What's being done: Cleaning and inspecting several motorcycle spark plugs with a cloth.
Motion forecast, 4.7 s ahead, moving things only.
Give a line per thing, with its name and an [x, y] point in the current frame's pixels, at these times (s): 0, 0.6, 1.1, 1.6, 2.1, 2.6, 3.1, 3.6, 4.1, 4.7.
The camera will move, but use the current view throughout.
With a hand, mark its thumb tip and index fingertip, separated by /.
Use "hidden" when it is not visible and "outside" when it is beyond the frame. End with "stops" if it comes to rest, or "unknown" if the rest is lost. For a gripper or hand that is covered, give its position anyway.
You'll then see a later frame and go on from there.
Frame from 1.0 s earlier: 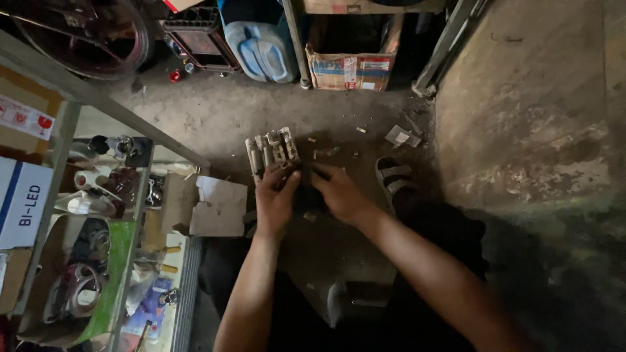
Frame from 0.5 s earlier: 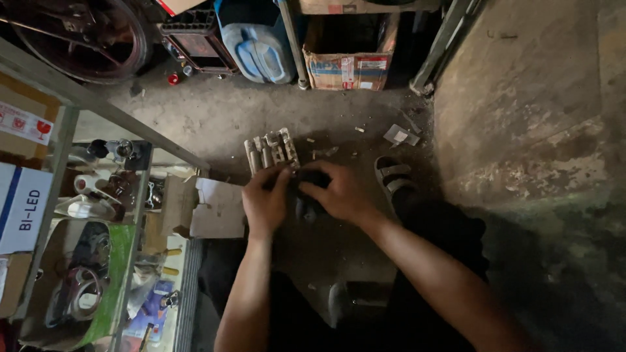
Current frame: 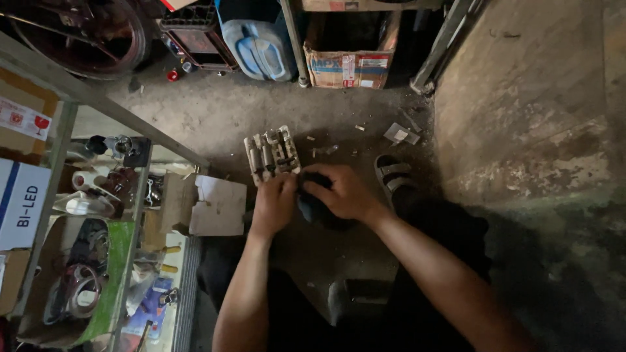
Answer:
dark cloth: [317, 202] [321, 204] [310, 188] [313, 197] [315, 203] [316, 190] [314, 176] [322, 175] [325, 186] [328, 177]
metal spark plug: hidden hidden [292, 175] [291, 179] [301, 180] [288, 165] [292, 168] [295, 170] [299, 172] [303, 166]
left hand: [291, 177]/[294, 185] [296, 180]/[295, 189] [283, 178]/[285, 187] [276, 176]/[280, 178] [282, 168]/[289, 184] [299, 168]/[294, 163] [284, 167]/[277, 155] [304, 178]/[296, 166] [300, 181]/[298, 171] [295, 178]/[286, 161]
right hand: [307, 187]/[302, 175] [313, 178]/[312, 179] [308, 184]/[299, 173] [311, 184]/[302, 170] [324, 179]/[313, 169] [318, 182]/[311, 168] [343, 149]/[339, 142] [351, 168]/[342, 161] [327, 177]/[316, 158] [336, 160]/[326, 153]

